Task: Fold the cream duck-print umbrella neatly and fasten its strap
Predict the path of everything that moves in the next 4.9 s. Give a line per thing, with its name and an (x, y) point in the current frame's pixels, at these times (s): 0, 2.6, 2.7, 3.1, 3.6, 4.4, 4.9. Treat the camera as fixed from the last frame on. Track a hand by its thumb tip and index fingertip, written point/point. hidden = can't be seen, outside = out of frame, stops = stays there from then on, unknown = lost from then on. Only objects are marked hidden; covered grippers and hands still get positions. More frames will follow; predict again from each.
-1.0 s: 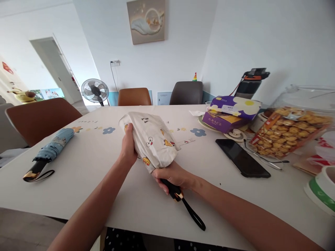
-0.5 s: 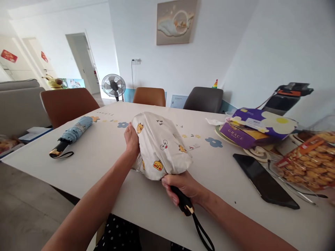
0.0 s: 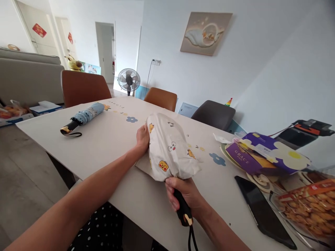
cream duck-print umbrella: (170, 155) (172, 166) (173, 165) (175, 158) (168, 155) (162, 155) (162, 158)
left hand: (147, 123)/(147, 130) (189, 164)/(194, 165) (193, 161)/(196, 161) (178, 123)/(182, 120) unknown
right hand: (168, 179)/(174, 190) (162, 175)/(161, 177) (162, 176)/(161, 176) (162, 174)/(163, 175) (174, 157)/(163, 175) (165, 167)/(164, 175) (163, 167)/(166, 176)

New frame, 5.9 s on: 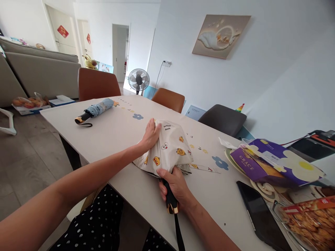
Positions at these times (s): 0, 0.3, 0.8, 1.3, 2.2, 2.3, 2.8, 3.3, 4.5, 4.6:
cream duck-print umbrella: (166, 152) (171, 148) (177, 149) (177, 151) (175, 159) (176, 158) (170, 152) (167, 152) (169, 152) (170, 153)
left hand: (160, 124)/(154, 118) (173, 143)/(164, 129) (177, 139)/(173, 137) (174, 137)/(174, 138) (193, 152)/(195, 155) (196, 144)/(198, 148) (146, 132)/(148, 135) (136, 145)/(134, 148) (158, 154)/(163, 153) (164, 149)/(169, 143)
right hand: (157, 169)/(159, 171) (161, 165)/(163, 170) (163, 166)/(165, 168) (161, 169)/(160, 175) (163, 165)/(162, 169) (163, 165)/(161, 169) (162, 165)/(164, 169) (171, 155)/(167, 168) (162, 166)/(164, 173) (162, 168)/(164, 175)

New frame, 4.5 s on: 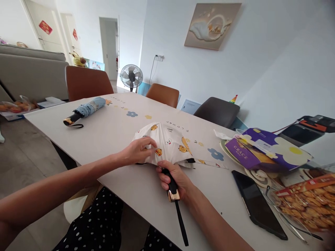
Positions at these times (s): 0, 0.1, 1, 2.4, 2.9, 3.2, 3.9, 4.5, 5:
cream duck-print umbrella: (164, 148) (165, 148) (163, 143) (167, 144) (171, 144) (173, 146) (170, 146) (171, 152) (174, 151)
left hand: (153, 150)/(158, 149) (159, 145)/(164, 138) (146, 122)/(145, 122) (147, 138)/(146, 133) (173, 141)/(166, 131) (176, 132)/(174, 136) (169, 130)/(170, 133) (174, 135)/(180, 130) (195, 141)/(197, 142)
right hand: (158, 162)/(160, 169) (157, 164)/(160, 170) (169, 161)/(172, 171) (169, 159)/(173, 167) (166, 162)/(169, 168) (167, 162)/(170, 169) (161, 162)/(162, 168) (159, 165)/(159, 166) (160, 165)/(160, 165)

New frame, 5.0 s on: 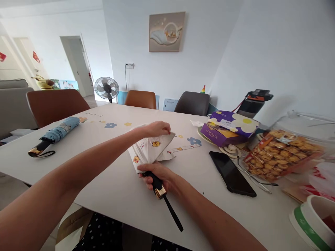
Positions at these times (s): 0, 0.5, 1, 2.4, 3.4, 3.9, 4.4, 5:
cream duck-print umbrella: (150, 150) (140, 149) (140, 152) (127, 157) (138, 151) (140, 147) (142, 145) (143, 147)
left hand: (167, 135)/(169, 136) (108, 152)/(110, 153) (105, 163)/(102, 168) (101, 146)/(97, 152) (136, 148)/(130, 133) (138, 154)/(128, 140) (141, 164)/(143, 161) (135, 161)/(136, 162)
right hand: (138, 167)/(140, 168) (139, 170)/(141, 170) (144, 153)/(142, 165) (138, 170)/(139, 171) (137, 173)/(137, 169) (144, 152)/(141, 169) (151, 146)/(143, 166) (151, 145)/(142, 164)

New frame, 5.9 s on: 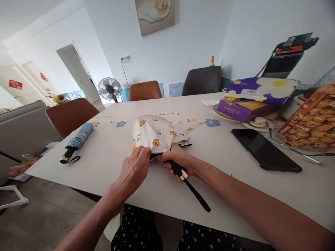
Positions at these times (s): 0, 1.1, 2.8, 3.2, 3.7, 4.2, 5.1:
cream duck-print umbrella: (156, 138) (157, 139) (157, 132) (143, 128) (142, 132) (147, 139) (154, 141)
left hand: (148, 154)/(151, 154) (151, 122)/(144, 120) (150, 119)/(150, 118) (133, 118)/(135, 118) (134, 121)/(138, 121) (131, 124)/(130, 125) (162, 136)/(166, 134)

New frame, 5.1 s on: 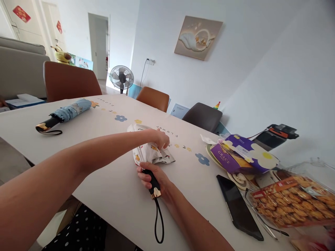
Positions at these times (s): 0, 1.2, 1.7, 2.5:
cream duck-print umbrella: (150, 153) (135, 149) (136, 149) (131, 151)
left hand: (159, 151)/(162, 151) (97, 152)/(101, 148) (99, 138)/(102, 137) (112, 126)/(111, 133)
right hand: (140, 163)/(141, 168) (143, 156)/(141, 168) (139, 160)/(143, 170) (137, 165)/(137, 169)

